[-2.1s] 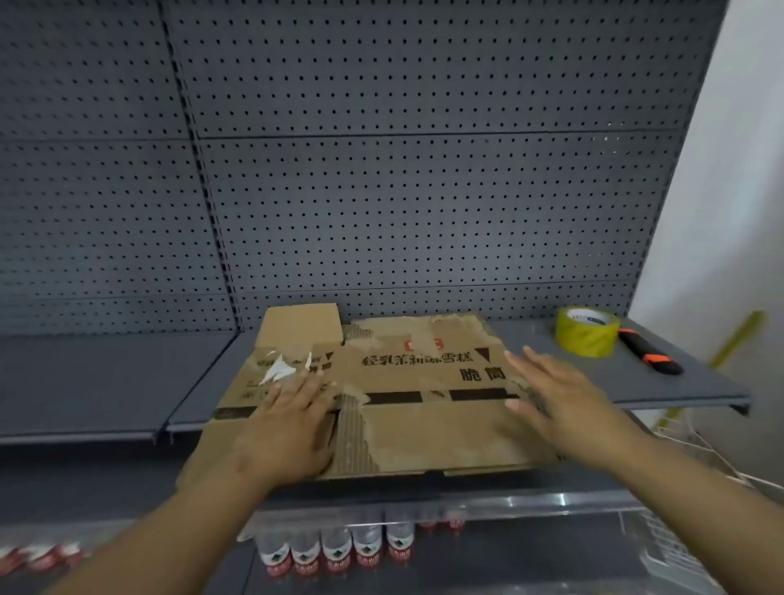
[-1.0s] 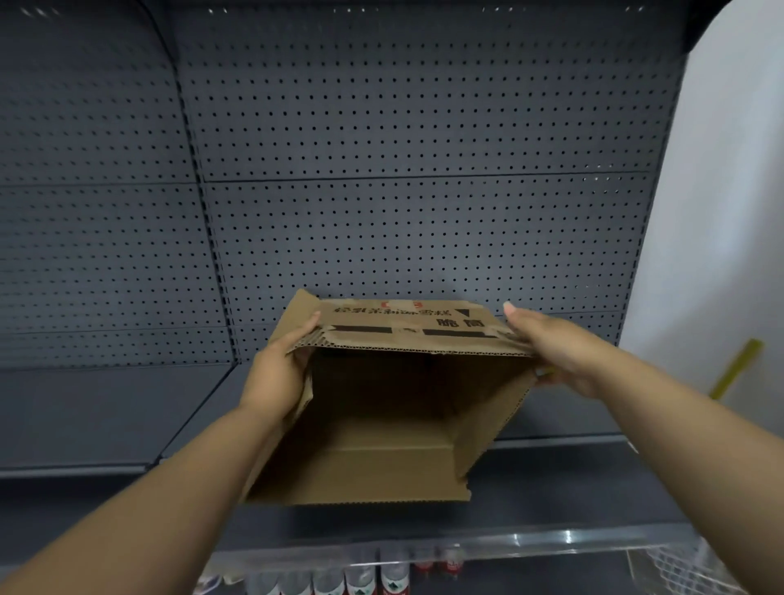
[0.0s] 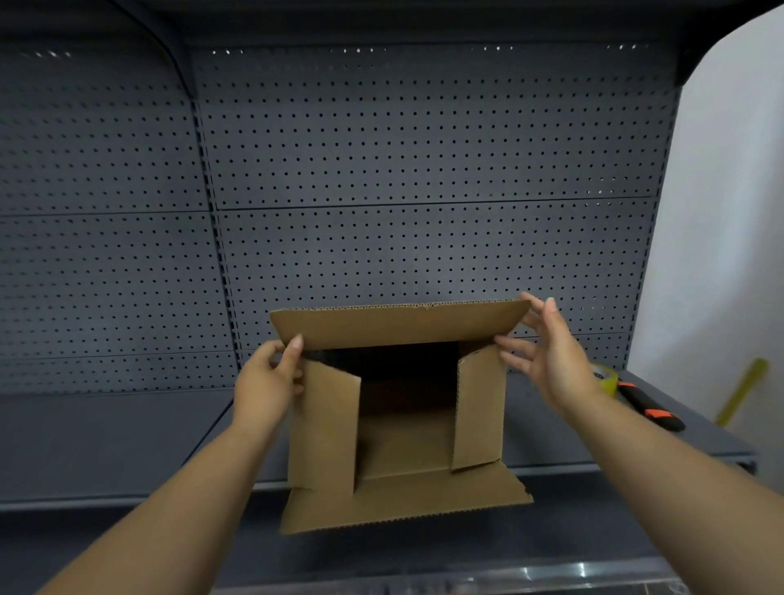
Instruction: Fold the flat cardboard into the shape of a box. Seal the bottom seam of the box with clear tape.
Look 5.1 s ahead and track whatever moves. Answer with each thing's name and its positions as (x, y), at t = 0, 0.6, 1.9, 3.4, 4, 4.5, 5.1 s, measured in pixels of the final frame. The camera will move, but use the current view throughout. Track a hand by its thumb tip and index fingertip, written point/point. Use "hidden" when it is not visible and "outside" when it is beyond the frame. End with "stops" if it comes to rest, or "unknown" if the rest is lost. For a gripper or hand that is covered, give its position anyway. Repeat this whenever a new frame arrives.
brown cardboard box: (399, 415) (390, 405) (383, 403) (387, 389) (390, 388) (396, 391) (381, 394)
yellowish roll of clear tape: (605, 380) (605, 380) (605, 380) (605, 380) (605, 380) (583, 381) (529, 307)
left hand: (300, 335)/(304, 358) (294, 340)/(300, 346) (324, 389)/(323, 341) (428, 442)/(418, 345) (444, 412)/(434, 329) (449, 409)/(441, 328) (425, 449)/(416, 359)
right hand: (544, 298)/(516, 290) (514, 306)/(498, 301) (442, 358)/(456, 320) (435, 424)/(440, 343) (551, 362)/(563, 338) (571, 390)/(571, 372) (538, 301)/(538, 268)

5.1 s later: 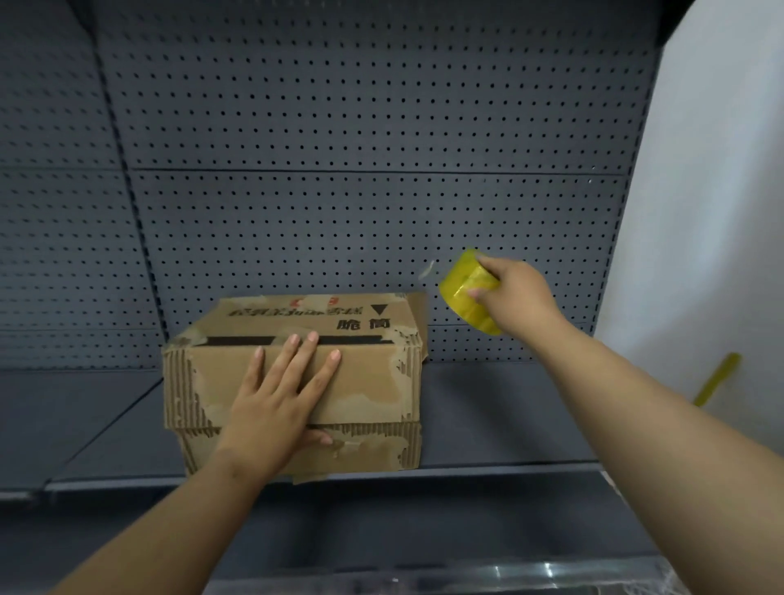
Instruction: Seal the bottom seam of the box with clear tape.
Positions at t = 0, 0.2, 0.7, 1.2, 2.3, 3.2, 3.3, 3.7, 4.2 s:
brown cardboard box: (298, 383) (294, 386) (319, 394) stops
yellowish roll of clear tape: (473, 292) (423, 281) (330, 303) (294, 348) (409, 412) (406, 339) (399, 325) (373, 300) (375, 316)
left hand: (332, 447)/(329, 346) (327, 462)/(315, 342) (200, 272)/(212, 284) (73, 220)/(87, 265) (203, 427)/(209, 408) (268, 305)/(305, 307) (270, 275)/(313, 271) (236, 180)/(285, 186) (34, 361)/(216, 305)
right hand: (469, 285)/(475, 248) (406, 277)/(411, 228) (253, 312)/(263, 245) (126, 385)/(178, 263) outside/(430, 477) (451, 530)/(455, 343) (421, 507)/(447, 322) (436, 305)/(402, 339) (349, 332)/(366, 244)

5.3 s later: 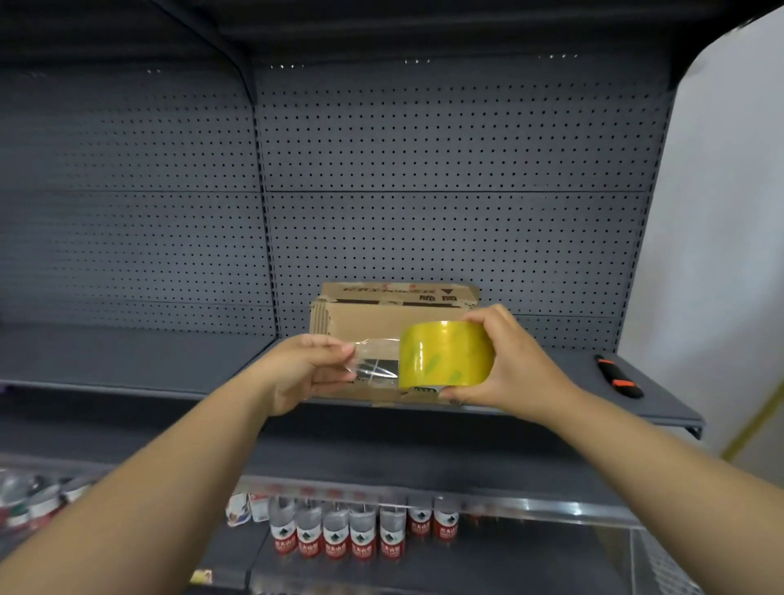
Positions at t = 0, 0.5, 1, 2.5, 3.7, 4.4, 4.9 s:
yellowish roll of clear tape: (446, 356) (413, 372) (391, 354) (348, 351) (341, 353) (338, 360) (337, 359)
left hand: (356, 350)/(359, 355) (352, 365)/(356, 374) (343, 356)/(347, 358) (310, 347)/(303, 351) (311, 346)/(307, 350) (308, 342)/(311, 349) (311, 343)/(304, 346)
right hand: (435, 396)/(451, 318) (401, 402)/(417, 343) (378, 380)/(395, 329) (334, 379)/(359, 334) (331, 376)/(356, 337) stops

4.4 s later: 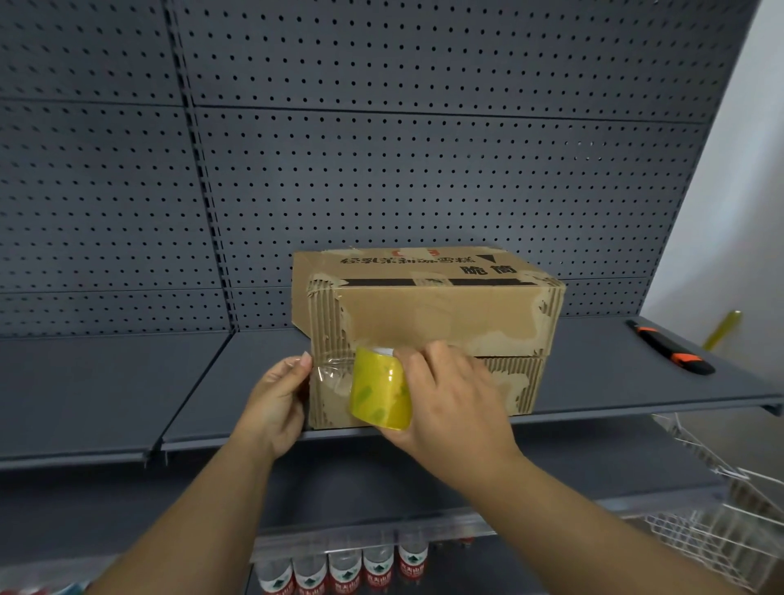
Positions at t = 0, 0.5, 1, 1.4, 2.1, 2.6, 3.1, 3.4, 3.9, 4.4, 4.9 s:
yellowish roll of clear tape: (385, 389) (383, 388) (381, 383) (382, 386) (381, 388) (383, 387) (383, 386) (383, 390) (382, 399) (387, 405) (393, 405)
left hand: (309, 352)/(317, 363) (312, 351)/(304, 360) (314, 344)/(298, 351) (305, 344)/(296, 340) (307, 353)/(301, 333) (308, 342)/(295, 361) (301, 344)/(309, 367) (303, 345)/(306, 362) (301, 358)/(306, 356) (330, 320)/(326, 308) (322, 327)/(322, 317)
right hand: (378, 419)/(407, 358) (377, 422)/(406, 355) (381, 418)/(405, 352) (379, 422)/(407, 358) (379, 425)/(402, 354) (384, 423)/(406, 355) (383, 422)/(403, 353) (381, 424)/(401, 353) (377, 439)/(398, 365) (370, 470)/(404, 375) (405, 462)/(389, 368)

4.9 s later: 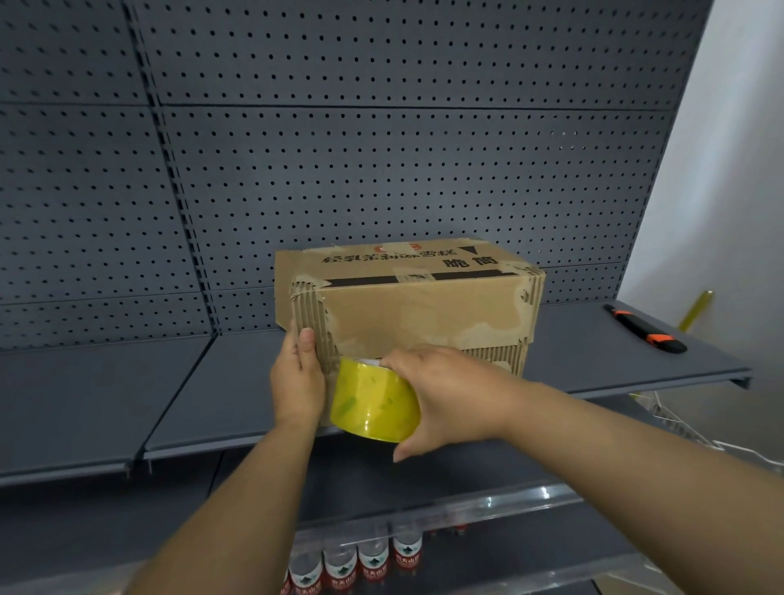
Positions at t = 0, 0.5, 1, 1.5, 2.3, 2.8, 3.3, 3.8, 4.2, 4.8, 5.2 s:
yellowish roll of clear tape: (376, 399) (440, 382) (455, 377) (488, 368) (559, 355) (606, 339) (572, 337) (573, 340) stops
left hand: (303, 326)/(303, 316) (300, 326)/(305, 319) (296, 327)/(305, 327) (297, 329)/(312, 337) (302, 329)/(319, 344) (308, 326)/(324, 347) (305, 328)/(318, 343) (302, 321)/(296, 317) (304, 310)/(321, 333) (308, 342)/(293, 319) (306, 352)/(247, 339)
right hand: (391, 454)/(371, 363) (460, 426)/(438, 364) (470, 416)/(469, 366) (515, 399)/(512, 362) (580, 384)/(579, 350) (624, 364)/(614, 341) (554, 343)/(566, 326) stops

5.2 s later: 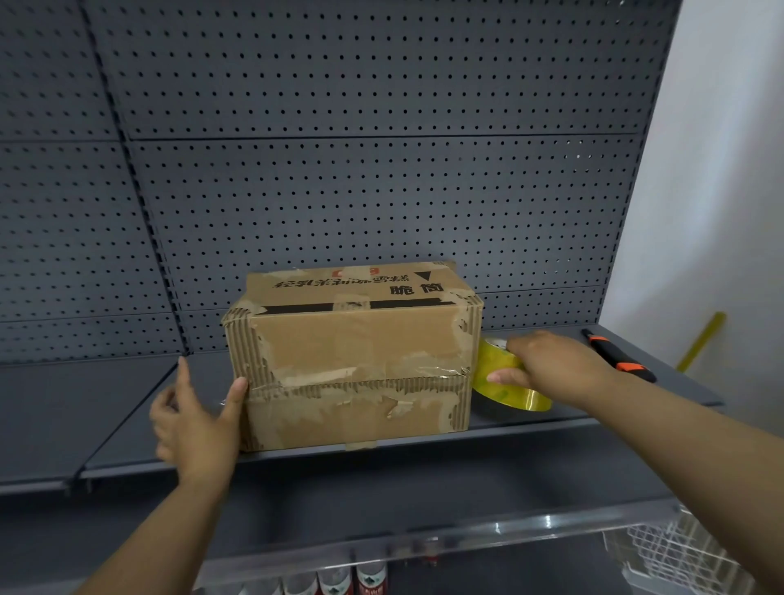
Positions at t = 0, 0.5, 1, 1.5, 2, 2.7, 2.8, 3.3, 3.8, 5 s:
yellowish roll of clear tape: (512, 375) (513, 376) (511, 375) (512, 375) (513, 377) (512, 377) (511, 378) (512, 379) (536, 364) (531, 372)
left hand: (240, 377)/(185, 363) (229, 379)/(250, 385) (246, 389)/(245, 380) (247, 387)/(246, 382) (260, 383)/(267, 369) (375, 353)/(323, 292) (446, 364)/(430, 297) (474, 363)/(475, 306) (472, 362)/(476, 307) (465, 346)/(473, 306)
right hand: (484, 371)/(508, 356) (484, 370)/(510, 358) (482, 370)/(506, 357) (482, 372)/(510, 361) (485, 375)/(517, 365) (484, 371)/(505, 350) (485, 372)/(501, 345) (490, 382)/(500, 366) (524, 385)/(543, 368) (516, 340)/(539, 369)

